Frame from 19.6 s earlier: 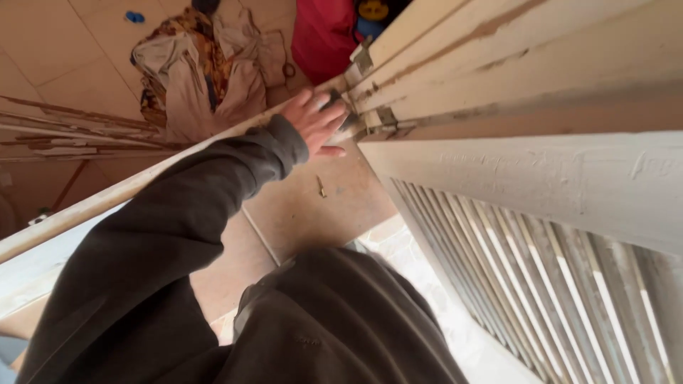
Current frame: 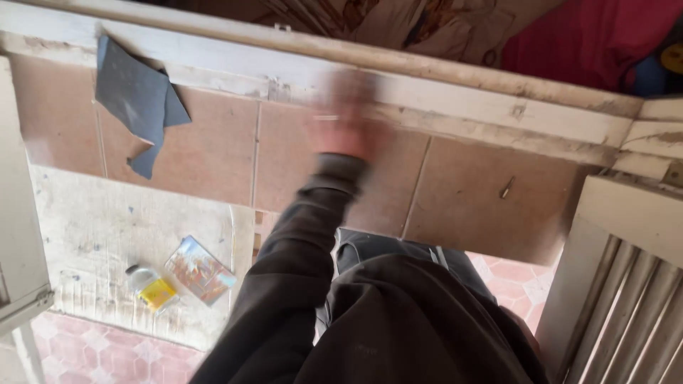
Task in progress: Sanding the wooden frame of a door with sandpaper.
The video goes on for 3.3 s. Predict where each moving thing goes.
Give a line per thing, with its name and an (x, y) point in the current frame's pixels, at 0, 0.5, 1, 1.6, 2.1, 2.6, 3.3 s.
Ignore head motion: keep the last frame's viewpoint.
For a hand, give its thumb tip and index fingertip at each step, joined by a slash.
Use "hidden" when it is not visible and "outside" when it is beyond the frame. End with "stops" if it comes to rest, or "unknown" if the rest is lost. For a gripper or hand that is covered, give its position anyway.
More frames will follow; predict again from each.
small folded dark sandpaper piece: (359, 85) (374, 77) (410, 87) (526, 85) (624, 94) (452, 77) (479, 75)
left hand: (400, 123)/(380, 69) (437, 115)/(421, 59) (375, 101)/(390, 56) (255, 237)/(271, 216) unknown

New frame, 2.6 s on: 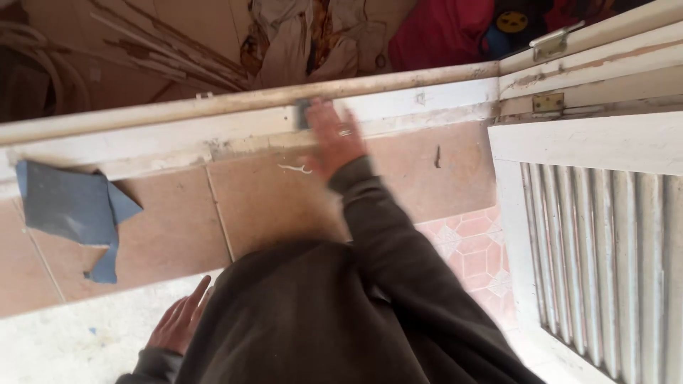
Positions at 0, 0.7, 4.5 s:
small folded dark sandpaper piece: (306, 113) (325, 103) (432, 29)
left hand: outside/(205, 348) (226, 240)/(211, 212) (440, 37)/(448, 34)
right hand: (292, 158)/(312, 106) (290, 152)/(309, 100) (572, 212)/(589, 171)

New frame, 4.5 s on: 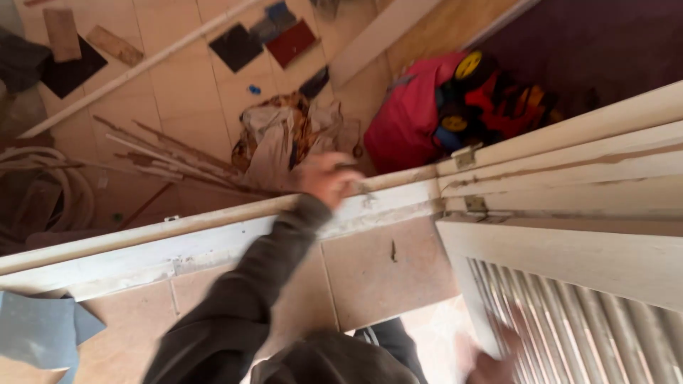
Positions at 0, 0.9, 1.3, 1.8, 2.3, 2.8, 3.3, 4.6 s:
small folded dark sandpaper piece: (346, 171) (325, 171) (307, 171) (311, 171) (342, 157) (298, 174) (345, 157) (436, 128)
left hand: (353, 176)/(359, 175) (321, 180)/(330, 161) (311, 181)/(308, 163) (315, 184)/(319, 162) (345, 172)/(351, 140) (311, 184)/(315, 164) (348, 168)/(347, 144) (429, 138)/(430, 129)
right hand: (446, 361)/(456, 325) (381, 241)/(401, 216) (380, 236)/(400, 212) (372, 237)/(395, 211) (369, 236)/(393, 206) (369, 240)/(393, 207) (369, 239)/(393, 200) (372, 229)/(394, 192)

